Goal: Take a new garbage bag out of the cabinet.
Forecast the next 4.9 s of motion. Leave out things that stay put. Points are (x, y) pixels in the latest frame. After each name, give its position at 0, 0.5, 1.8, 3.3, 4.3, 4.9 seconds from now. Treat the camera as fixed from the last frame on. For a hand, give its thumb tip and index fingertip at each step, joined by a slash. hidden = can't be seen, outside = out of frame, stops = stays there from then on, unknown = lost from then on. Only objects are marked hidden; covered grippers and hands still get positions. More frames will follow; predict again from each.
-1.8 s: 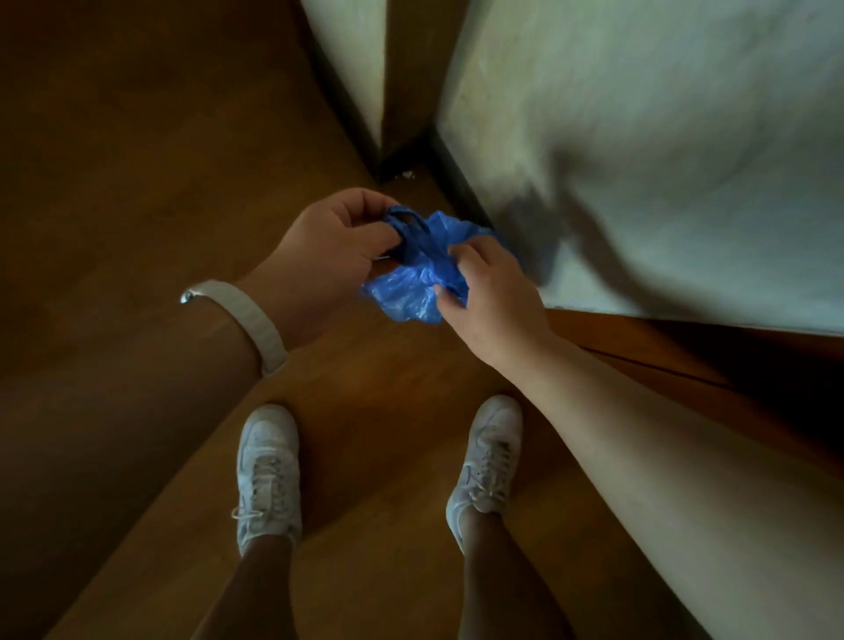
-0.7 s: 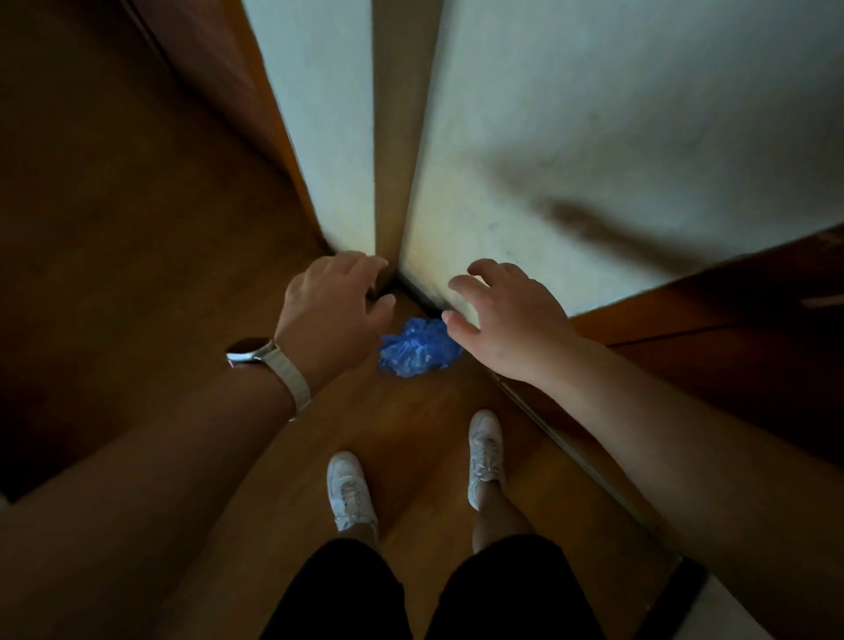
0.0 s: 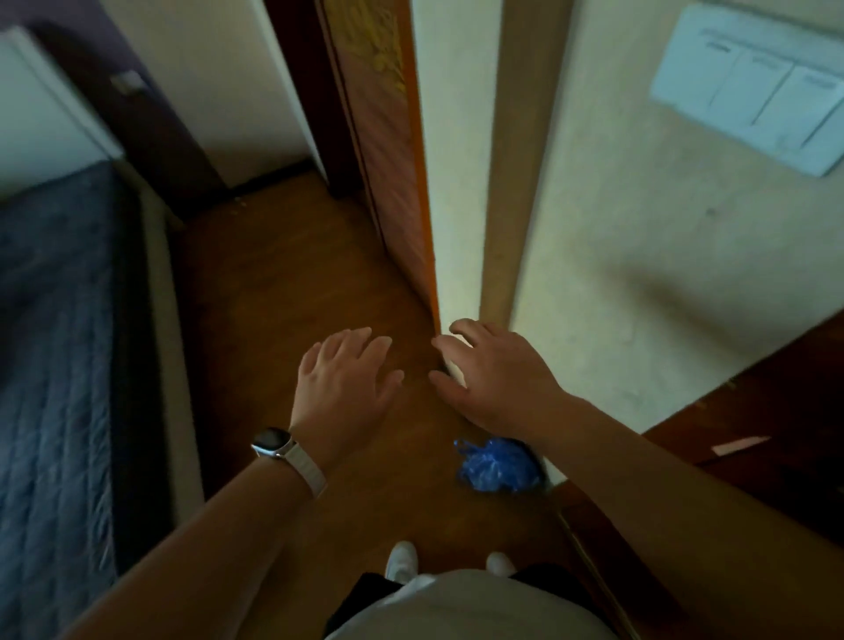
left hand: (397, 372)/(384, 342) (145, 520)/(125, 481) unknown
right hand: (432, 371)/(438, 342) (206, 461)/(213, 412) unknown

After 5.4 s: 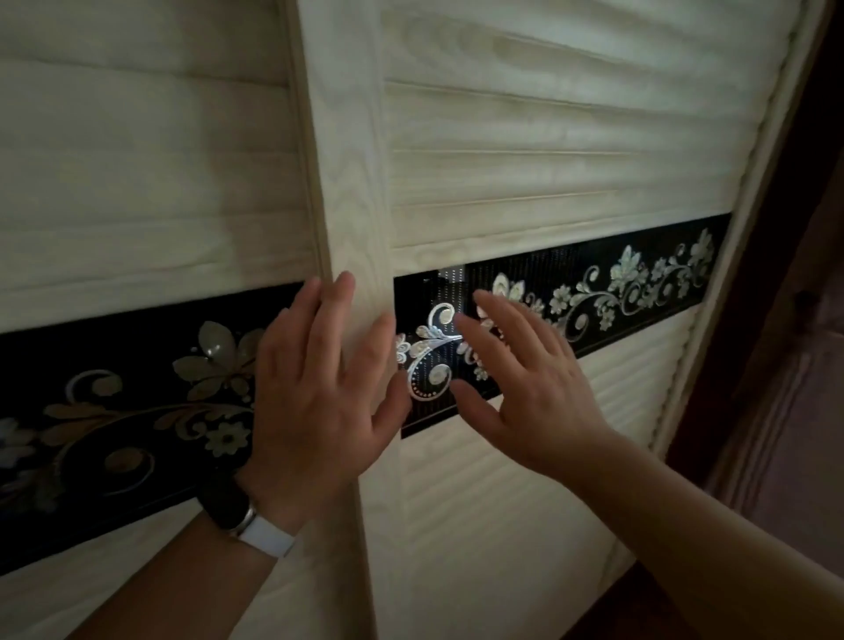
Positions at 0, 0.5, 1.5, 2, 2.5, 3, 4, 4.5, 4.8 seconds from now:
white sliding wardrobe door with black floral band: (541, 303) (517, 312) (611, 290) (670, 274) (693, 263) (716, 262) (655, 334) stops
translucent white plastic bag: hidden hidden hidden (458, 372) (458, 372) (458, 372) (458, 372) (454, 390) (471, 373)
left hand: (392, 360)/(373, 307) (406, 342)/(389, 284) (559, 297)/(560, 250) (614, 280)/(620, 238) (633, 274)/(639, 232) (627, 292)/(638, 251) (430, 461)/(388, 429) (426, 470)/(418, 469) (456, 437)/(451, 440)
right hand: (455, 376)/(462, 314) (425, 343)/(437, 283) (563, 299)/(575, 252) (614, 283)/(628, 238) (631, 277)/(647, 235) (645, 277)/(648, 248) (510, 440)/(502, 402) (502, 447)/(501, 444) (516, 424)/(514, 424)

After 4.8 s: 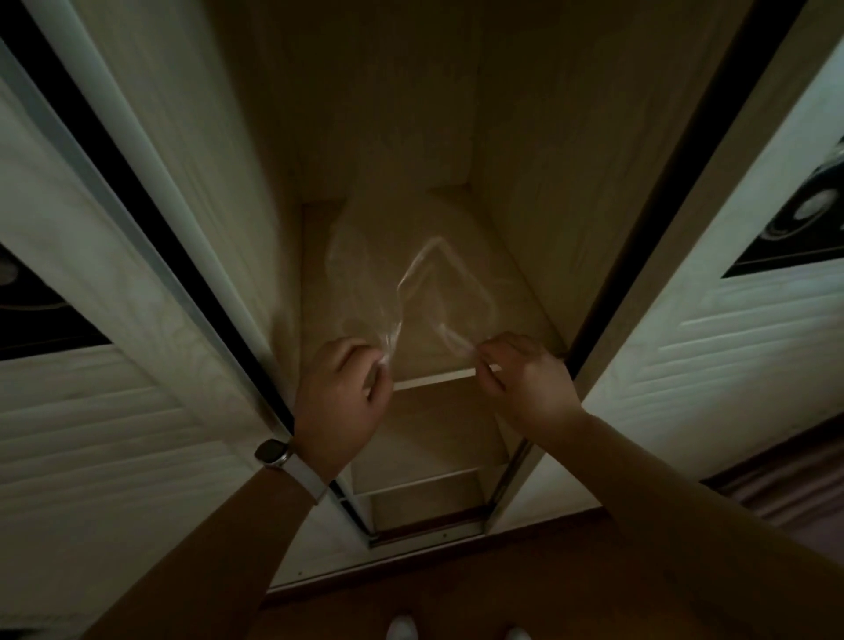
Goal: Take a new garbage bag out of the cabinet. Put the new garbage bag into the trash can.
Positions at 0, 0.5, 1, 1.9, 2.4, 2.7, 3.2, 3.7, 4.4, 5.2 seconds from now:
translucent white plastic bag: (406, 280) (423, 281) (698, 454) hidden hidden hidden hidden hidden hidden hidden
left hand: (380, 358)/(376, 358) (454, 345)/(443, 346) (690, 505)/(673, 475) unknown
right hand: (482, 361)/(481, 360) (526, 377)/(525, 371) (836, 614)/(817, 603) unknown

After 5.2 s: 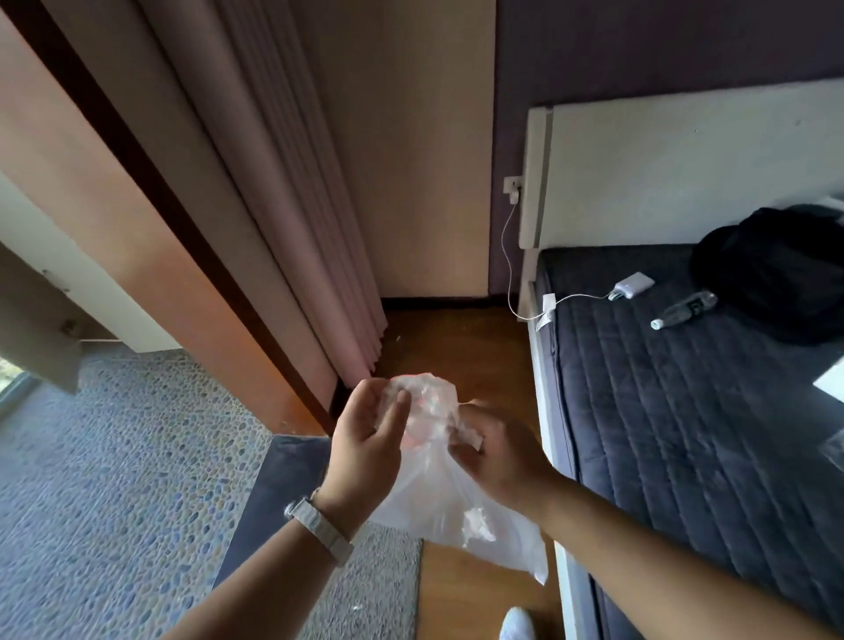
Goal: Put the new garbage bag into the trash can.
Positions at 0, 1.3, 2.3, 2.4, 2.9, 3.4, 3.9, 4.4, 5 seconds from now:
translucent white plastic bag: (442, 482) (399, 285) (417, 369) (425, 373) (409, 386) (399, 387) (418, 385) (406, 399) (409, 399)
left hand: (405, 394)/(406, 394) (368, 269)/(368, 270) (410, 375)/(409, 373) (422, 379)/(422, 378) (409, 401)/(385, 409) (407, 397)/(402, 400) (427, 394)/(424, 391) (408, 417)/(403, 416) (408, 408)/(397, 406)
right hand: (445, 435)/(448, 431) (400, 278)/(405, 270) (423, 362)/(416, 364) (434, 364)/(424, 364) (426, 368)/(424, 372) (409, 369)/(411, 374) (422, 369)/(426, 372) (416, 380)/(421, 381) (417, 382)/(424, 382)

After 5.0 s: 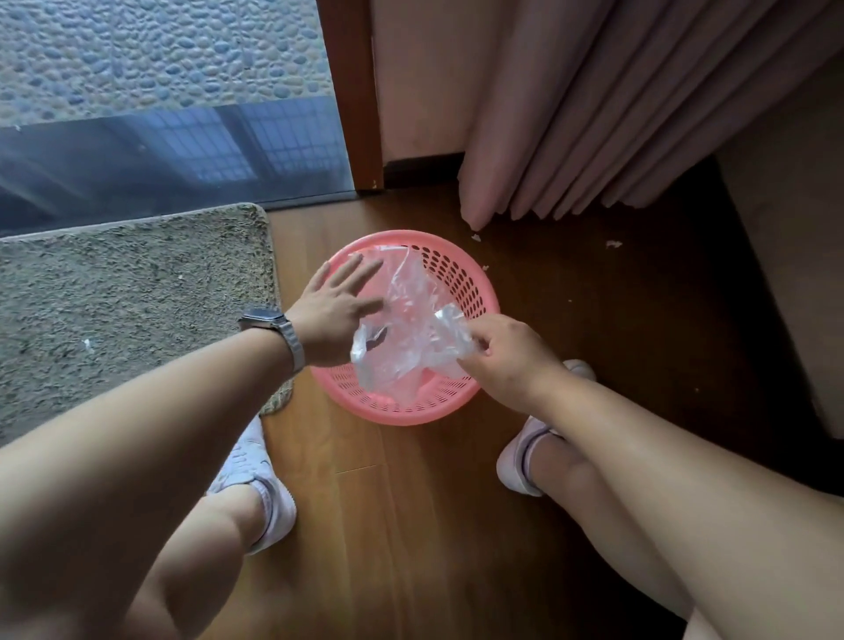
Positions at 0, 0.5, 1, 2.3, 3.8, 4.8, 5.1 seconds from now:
translucent white plastic bag: (406, 327) (421, 339) (411, 349) (419, 350) (400, 371) (408, 328) (408, 341)
pink perforated trash can: (402, 327) (402, 327) (402, 327) (402, 327) (402, 327) (412, 297) (412, 320)
left hand: (386, 330)/(394, 298) (380, 337)/(381, 313) (415, 430)/(408, 385) (384, 386)/(395, 373) (306, 421)/(320, 430) (345, 349)/(329, 338) (339, 315)/(334, 333)
right hand: (455, 339)/(463, 360) (475, 342)/(475, 347) (430, 374)/(425, 321) (500, 390)/(503, 394) (493, 410)/(471, 406) (472, 355)/(494, 323) (484, 355)/(494, 318)

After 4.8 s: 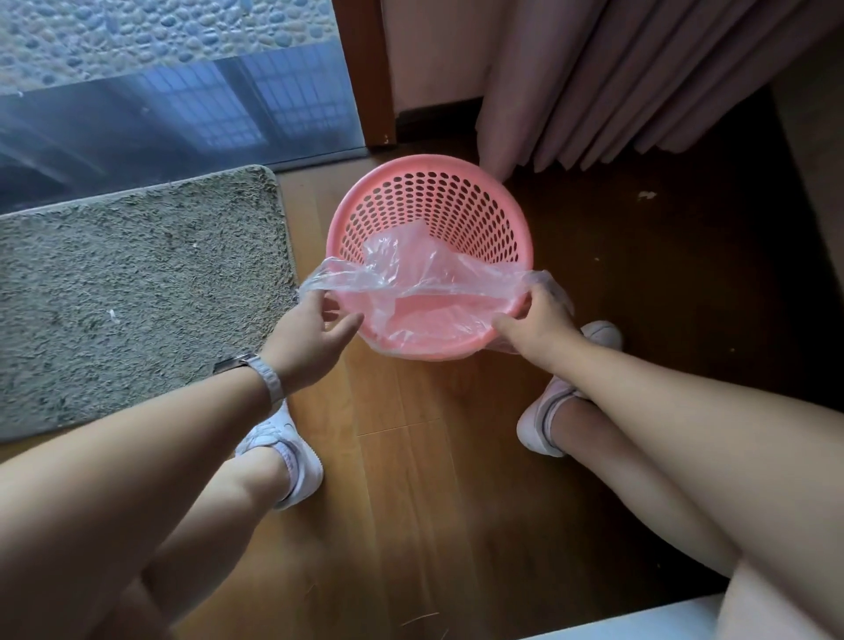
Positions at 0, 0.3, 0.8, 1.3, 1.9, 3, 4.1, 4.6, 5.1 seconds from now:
translucent white plastic bag: (425, 290) (425, 304) (423, 341) (422, 337) (428, 339) (429, 317) (443, 316) (439, 335) (440, 334)
pink perforated trash can: (429, 257) (429, 282) (426, 318) (426, 315) (431, 317) (432, 311) (446, 319) (441, 339) (440, 345)
left hand: (361, 314)/(344, 303) (353, 279)/(349, 297) (342, 290)/(322, 324) (329, 285)/(323, 327) (350, 304)/(346, 277) (351, 246)/(335, 259) (388, 217)/(375, 223) (365, 236)/(354, 243) (444, 237)/(425, 231)
right hand: (493, 317)/(516, 284) (505, 317)/(515, 278) (511, 337)/(500, 290) (505, 335)/(493, 298) (523, 330)/(531, 310) (507, 245)/(508, 242) (482, 211)/(500, 236) (483, 225)/(482, 221) (469, 254)/(487, 252)

